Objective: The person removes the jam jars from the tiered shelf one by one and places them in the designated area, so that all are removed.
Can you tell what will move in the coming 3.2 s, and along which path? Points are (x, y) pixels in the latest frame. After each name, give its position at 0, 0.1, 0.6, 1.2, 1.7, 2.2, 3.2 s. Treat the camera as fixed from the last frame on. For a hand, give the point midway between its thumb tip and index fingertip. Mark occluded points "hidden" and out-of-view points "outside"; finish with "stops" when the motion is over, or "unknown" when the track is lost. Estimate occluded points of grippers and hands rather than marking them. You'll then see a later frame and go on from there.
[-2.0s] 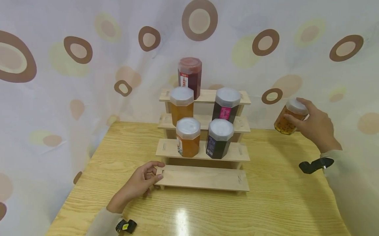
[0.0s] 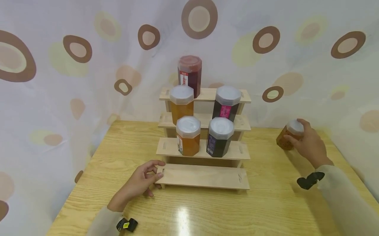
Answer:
right hand: (292, 127) (292, 126) (296, 110) (282, 91) (262, 77) (243, 65) (206, 60)

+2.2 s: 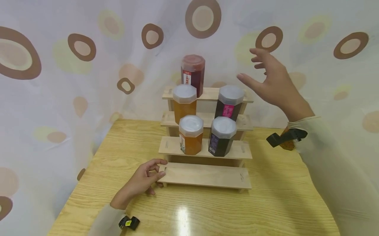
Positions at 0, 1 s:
right hand: (247, 65) (209, 60)

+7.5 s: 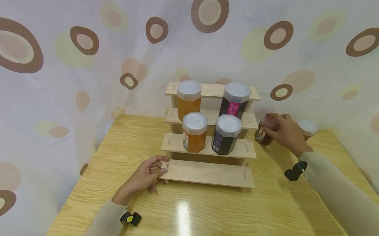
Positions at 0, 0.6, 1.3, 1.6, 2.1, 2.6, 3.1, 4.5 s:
right hand: (266, 123) (267, 122) (272, 114) (280, 105) (272, 94) (261, 91) (247, 93) (234, 97)

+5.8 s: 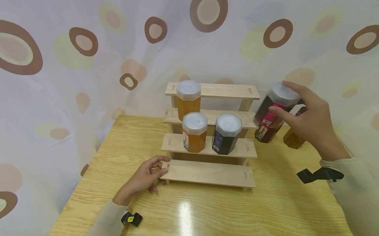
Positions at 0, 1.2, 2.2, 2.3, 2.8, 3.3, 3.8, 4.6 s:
dark jam jar with pink label: (277, 106) (315, 136) (309, 150) (309, 150) (308, 150) (309, 146) stops
right hand: (278, 99) (317, 128) (312, 143) (311, 144) (311, 144) (320, 137) (303, 115) (247, 91)

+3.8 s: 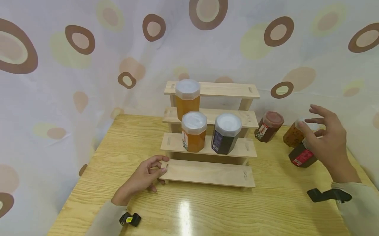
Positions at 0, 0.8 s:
right hand: (304, 114) (247, 91)

